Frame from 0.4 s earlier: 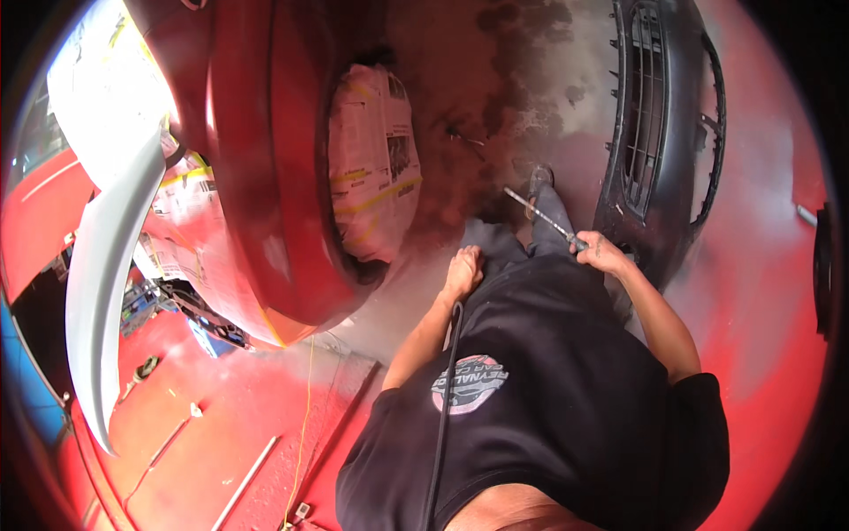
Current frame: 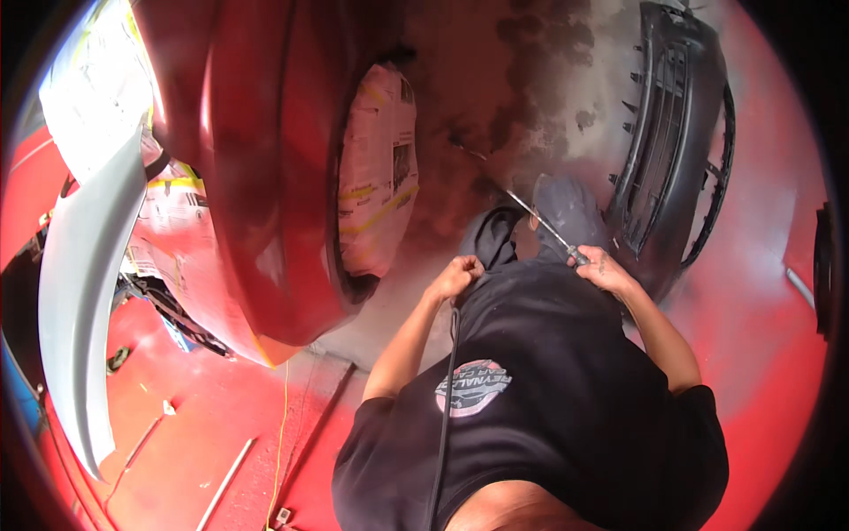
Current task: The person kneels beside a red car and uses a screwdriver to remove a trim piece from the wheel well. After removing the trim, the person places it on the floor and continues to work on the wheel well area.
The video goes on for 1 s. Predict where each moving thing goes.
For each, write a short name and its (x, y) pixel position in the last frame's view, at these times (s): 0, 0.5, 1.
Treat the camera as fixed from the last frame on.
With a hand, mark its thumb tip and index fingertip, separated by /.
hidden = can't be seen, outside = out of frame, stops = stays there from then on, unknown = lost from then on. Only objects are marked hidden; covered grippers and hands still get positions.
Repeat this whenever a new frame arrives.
long screwdriver: (548, 227) (485, 103) (483, 86)
left hand: (481, 272)/(479, 276) (442, 104)/(427, 98) (380, 63)/(369, 59)
right hand: (581, 270)/(576, 264) (507, 114)/(501, 105) (508, 90)/(495, 82)

